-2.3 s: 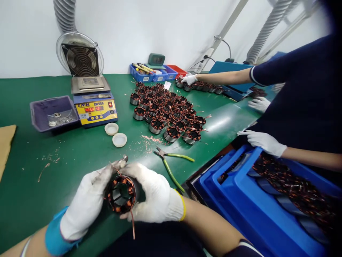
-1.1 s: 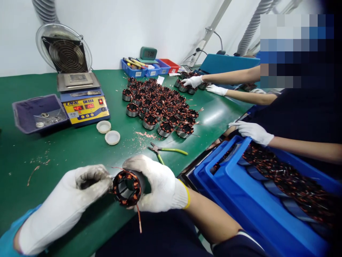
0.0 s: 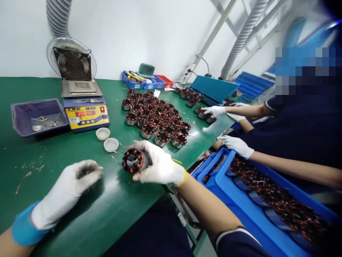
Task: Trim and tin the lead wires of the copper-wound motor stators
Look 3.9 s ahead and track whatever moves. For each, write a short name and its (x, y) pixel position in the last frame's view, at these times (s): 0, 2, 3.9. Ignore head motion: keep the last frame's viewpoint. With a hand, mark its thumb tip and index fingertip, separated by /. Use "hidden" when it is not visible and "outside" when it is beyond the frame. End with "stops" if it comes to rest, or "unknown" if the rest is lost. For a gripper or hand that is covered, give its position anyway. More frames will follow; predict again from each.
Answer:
copper-wound motor stator: (135, 161) (125, 160) (121, 131)
right hand: (131, 182)/(129, 149) (129, 179)/(111, 154) (125, 140)/(117, 128)

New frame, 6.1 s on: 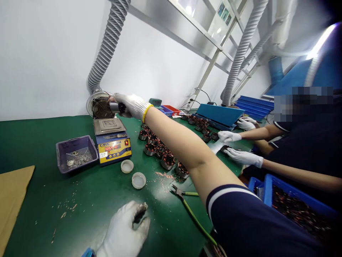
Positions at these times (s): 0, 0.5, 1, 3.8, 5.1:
copper-wound motor stator: hidden (143, 215) (157, 238) (157, 251) hidden
green-handled wire cutters: (188, 202) (188, 202) (188, 202) (191, 234) (190, 234)

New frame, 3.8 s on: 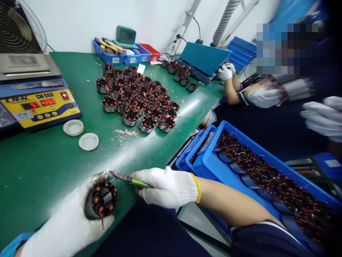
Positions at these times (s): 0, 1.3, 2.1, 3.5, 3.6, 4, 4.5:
copper-wound motor stator: (102, 200) hidden (101, 200) (101, 198) (100, 199) (94, 199) (94, 198)
green-handled wire cutters: (135, 181) (133, 181) (133, 181) (132, 180) (135, 176) (142, 179) (139, 179)
right hand: (145, 198)/(136, 195) (142, 199)/(138, 196) (141, 199)/(135, 193) (137, 194)/(136, 193) (140, 190)/(137, 188) (149, 193)/(138, 185) (145, 192)/(136, 185)

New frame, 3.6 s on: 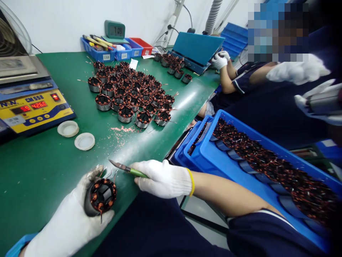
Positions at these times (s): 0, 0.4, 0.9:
copper-wound motor stator: (101, 196) (94, 197) (94, 196)
green-handled wire cutters: (134, 171) (141, 174) (138, 174)
left hand: (105, 200)/(99, 169) (99, 203)/(97, 177) (101, 202)/(96, 176)
right hand: (139, 184)/(136, 183) (148, 186)/(137, 180) (144, 186)/(135, 180)

